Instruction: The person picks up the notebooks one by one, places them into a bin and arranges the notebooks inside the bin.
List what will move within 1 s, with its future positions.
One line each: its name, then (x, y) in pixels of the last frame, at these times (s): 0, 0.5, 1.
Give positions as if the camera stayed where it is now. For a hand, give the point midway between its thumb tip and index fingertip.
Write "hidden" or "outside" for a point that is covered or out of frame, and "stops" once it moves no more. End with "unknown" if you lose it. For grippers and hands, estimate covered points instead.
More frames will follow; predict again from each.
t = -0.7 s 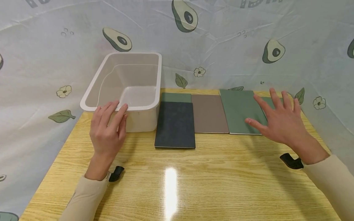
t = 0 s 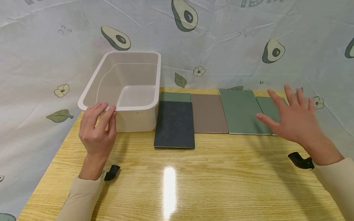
right hand: (260, 103) (273, 98) (277, 105)

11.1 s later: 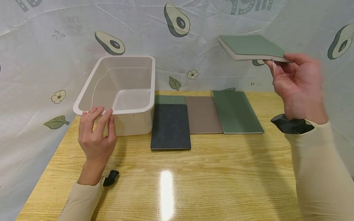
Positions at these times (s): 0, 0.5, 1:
small green notebook: (253, 47) (233, 47) (216, 47)
right hand: (280, 55) (262, 52) (244, 53)

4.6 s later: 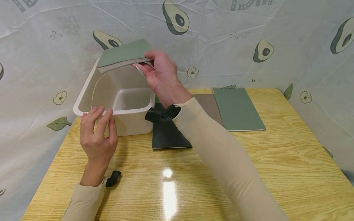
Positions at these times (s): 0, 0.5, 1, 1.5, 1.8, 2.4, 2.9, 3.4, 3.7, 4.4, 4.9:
small green notebook: (124, 55) (128, 70) (125, 82) (121, 86) (119, 84) (125, 97) (132, 100) stops
right hand: (142, 53) (142, 67) (137, 76) (131, 79) (127, 78) (130, 78) (138, 64) (135, 65) (124, 71) (126, 96) (132, 97)

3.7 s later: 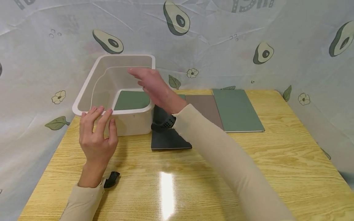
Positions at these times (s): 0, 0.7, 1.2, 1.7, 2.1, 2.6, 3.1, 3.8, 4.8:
right hand: (124, 71) (126, 96) (132, 98) (148, 97) (176, 104) (200, 106) (219, 108) (229, 114) (229, 115)

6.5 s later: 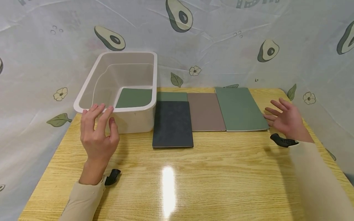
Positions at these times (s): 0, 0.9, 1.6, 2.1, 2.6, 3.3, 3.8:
right hand: (269, 99) (271, 110) (260, 115) (261, 116) (261, 116) (261, 116) (265, 114)

